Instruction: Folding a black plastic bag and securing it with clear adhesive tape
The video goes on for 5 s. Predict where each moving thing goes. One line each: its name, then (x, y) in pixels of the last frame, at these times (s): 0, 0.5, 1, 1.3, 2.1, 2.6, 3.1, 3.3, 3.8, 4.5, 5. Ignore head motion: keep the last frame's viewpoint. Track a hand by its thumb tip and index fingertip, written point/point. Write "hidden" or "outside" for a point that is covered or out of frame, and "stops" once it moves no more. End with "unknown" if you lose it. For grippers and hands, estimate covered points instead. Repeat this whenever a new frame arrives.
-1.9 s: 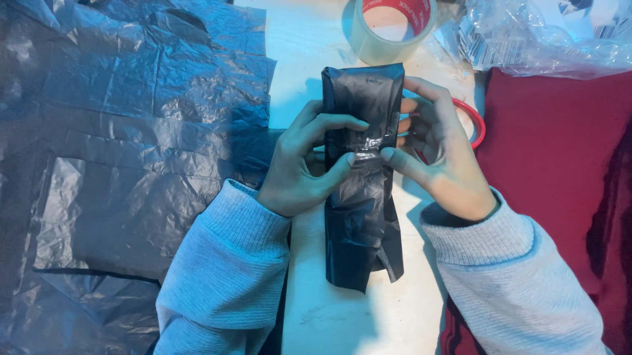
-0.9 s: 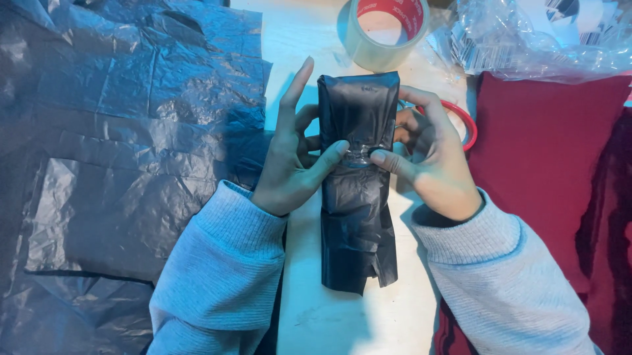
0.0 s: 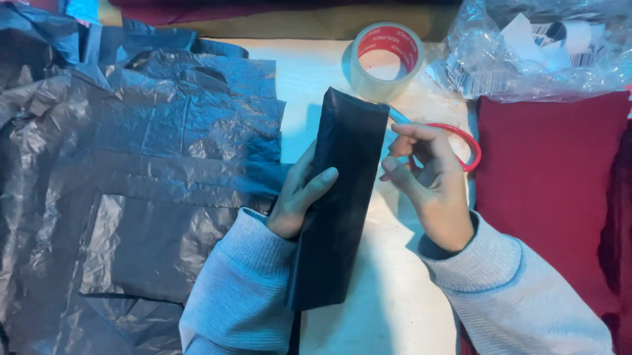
black plastic-wrapped package: (338, 197) (374, 230) (374, 236) (374, 243) (385, 210) (338, 198) (354, 202) stops
left hand: (335, 168)/(348, 133) (346, 157)/(342, 129) (351, 165)/(345, 134) (340, 158)/(355, 140) (350, 175)/(328, 124) (302, 144)/(342, 142) (351, 170)/(353, 136) (346, 170)/(351, 136) (343, 172)/(351, 137) (353, 175)/(352, 141) (352, 175)/(351, 138)
right hand: (388, 162)/(396, 130) (365, 166)/(368, 165) (386, 159)/(389, 136) (394, 151)/(385, 154) (377, 168)/(380, 164) (382, 167)/(367, 152) (363, 178)/(382, 112) (379, 172)/(382, 112) (379, 174)/(380, 114) (372, 177)/(377, 112) (372, 177)/(379, 112)

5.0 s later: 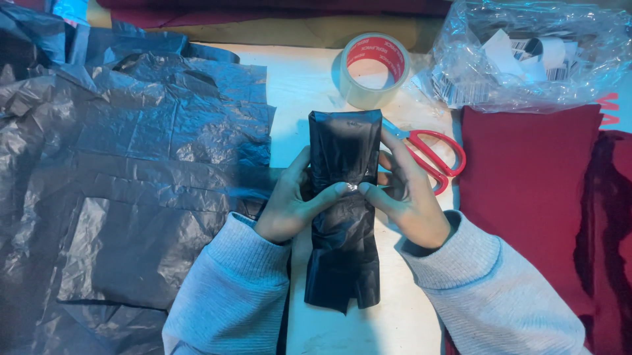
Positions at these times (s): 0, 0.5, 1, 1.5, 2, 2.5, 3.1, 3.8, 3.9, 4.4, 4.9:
black plastic-wrapped package: (344, 209) (342, 219) (349, 235) (350, 241) (350, 241) (348, 241) (344, 232) (347, 228) (348, 228) (347, 229) (353, 231)
left hand: (340, 181)/(339, 145) (328, 161)/(333, 144) (309, 158)/(333, 146) (306, 158)/(324, 154) (310, 160)/(312, 151) (295, 150)/(309, 138) (320, 156)/(315, 140) (332, 165)/(325, 148) (336, 172)/(326, 148) (322, 157)/(322, 147) (324, 164)/(329, 152)
right hand: (359, 183)/(366, 120) (359, 177)/(362, 129) (370, 174)/(365, 147) (355, 177)/(352, 160) (356, 176)/(356, 158) (363, 177)/(361, 155) (353, 188)/(363, 136) (349, 190)/(363, 132) (348, 191)/(363, 131) (345, 202)/(363, 132) (340, 200)/(367, 133)

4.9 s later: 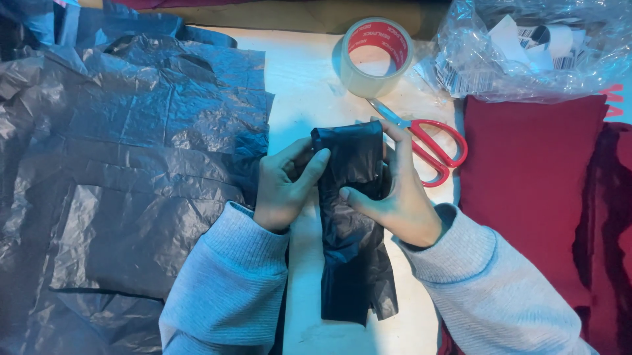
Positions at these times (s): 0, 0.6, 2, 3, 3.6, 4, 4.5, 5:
black plastic-wrapped package: (353, 222) (364, 221) (364, 209) (357, 189) (352, 226) (358, 231) (359, 235) (363, 234)
left hand: (323, 153)/(329, 141) (308, 143)/(316, 133) (259, 136)/(296, 125) (306, 186)/(303, 163) (340, 273)/(324, 248) (362, 156)/(325, 130) (363, 137)/(359, 138) (331, 143)/(294, 142)
right hand: (340, 190)/(368, 122) (348, 196)/(362, 124) (364, 206)/(370, 121) (405, 192)/(431, 145) (374, 234)/(367, 192) (380, 241)/(372, 211) (383, 254)/(366, 205) (385, 193)/(390, 169)

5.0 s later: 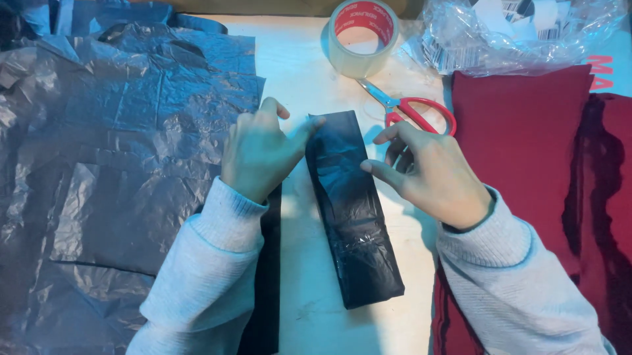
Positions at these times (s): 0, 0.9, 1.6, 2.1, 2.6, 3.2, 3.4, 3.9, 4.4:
black plastic-wrapped package: (352, 209) (343, 201) stops
left hand: (318, 121)/(283, 122) (327, 117)/(287, 83) (328, 134)/(311, 90) (330, 130)/(308, 88) (323, 121)/(300, 87) (324, 123)/(323, 127) (323, 122)/(323, 122) (321, 126)/(318, 110) (321, 123)/(323, 123)
right hand: (372, 168)/(377, 145) (323, 187)/(330, 169) (309, 193)/(313, 174) (339, 164)/(337, 160) (352, 125)/(357, 108) (347, 124)/(346, 110) (342, 127)/(340, 113) (337, 134)/(326, 124) (335, 134)/(334, 119)

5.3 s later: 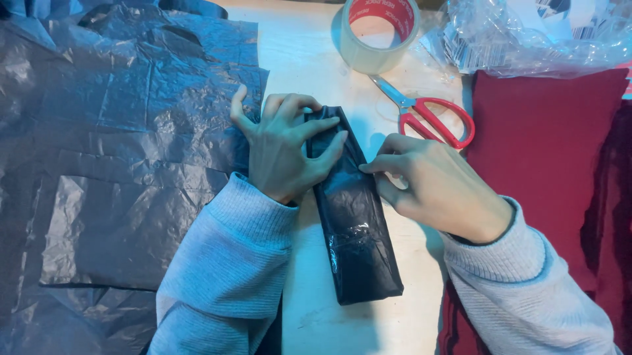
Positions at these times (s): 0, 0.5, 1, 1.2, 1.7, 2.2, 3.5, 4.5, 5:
left hand: (347, 133)/(337, 123) (340, 127)/(338, 122) (331, 130)/(336, 123) (314, 107)/(292, 106) (319, 128)/(313, 120) (323, 139)/(333, 118) (314, 171)/(305, 168) (329, 135)/(309, 94) (324, 132)/(325, 58)
right hand: (379, 179)/(361, 169) (380, 173)/(362, 167) (347, 132)/(337, 128) (344, 133)/(336, 129) (342, 137)/(331, 131) (343, 141)/(334, 135) (347, 147)/(332, 126) (356, 136)/(338, 128) (356, 127)/(356, 95)

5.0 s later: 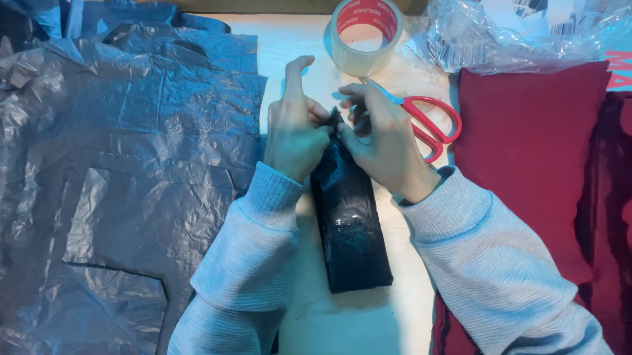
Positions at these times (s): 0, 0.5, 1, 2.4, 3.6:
black plastic-wrapped package: (346, 200) (350, 193) (350, 191) (358, 185) (335, 146)
left hand: (316, 130)/(314, 63) (343, 135)/(320, 72) (329, 155)/(335, 118) (360, 165)/(365, 131) (319, 112)/(329, 88)
right hand: (345, 125)/(342, 94) (348, 113)/(347, 100) (348, 113)/(351, 99) (364, 106)/(372, 96) (336, 150)/(331, 141)

